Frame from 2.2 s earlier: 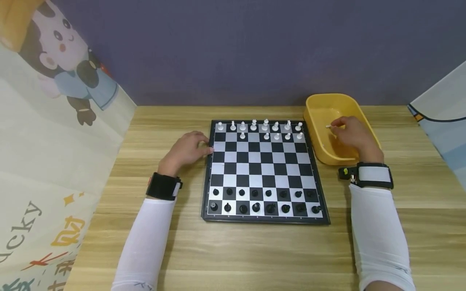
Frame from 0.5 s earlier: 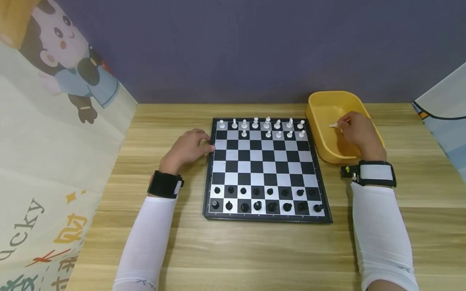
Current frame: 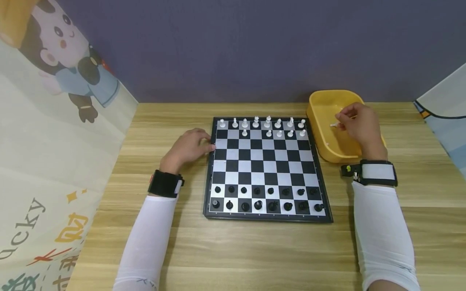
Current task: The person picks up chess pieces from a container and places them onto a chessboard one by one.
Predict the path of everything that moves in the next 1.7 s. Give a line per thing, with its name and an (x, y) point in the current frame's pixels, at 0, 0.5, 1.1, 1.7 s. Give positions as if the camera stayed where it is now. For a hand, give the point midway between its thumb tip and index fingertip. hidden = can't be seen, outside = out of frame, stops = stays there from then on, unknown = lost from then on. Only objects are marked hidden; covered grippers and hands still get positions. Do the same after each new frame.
white chess pawn: hidden hidden (349, 112) (334, 108)
right hand: (346, 113) (347, 112) (359, 105) (344, 105)

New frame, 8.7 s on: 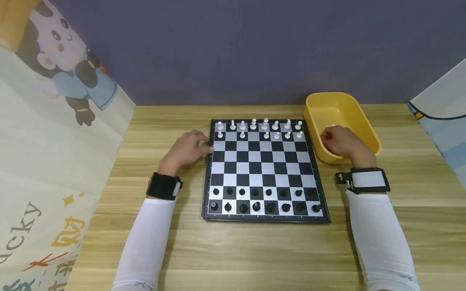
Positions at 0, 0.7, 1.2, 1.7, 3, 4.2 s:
white chess pawn: hidden (323, 127) (324, 121) (320, 116) (302, 122) (252, 133)
right hand: (326, 139) (329, 128) (330, 122) (327, 114) (309, 117) (255, 130)

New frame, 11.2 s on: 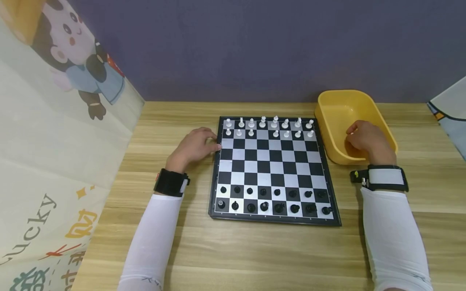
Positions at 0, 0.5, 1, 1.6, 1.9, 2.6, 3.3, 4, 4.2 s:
white chess pawn: hidden hidden hidden (345, 127) (344, 121) (319, 116) (287, 131) (268, 132) (264, 133)
right hand: (354, 136) (358, 134) (356, 131) (355, 124) (353, 118) (326, 112) (293, 127) (271, 130) (267, 130)

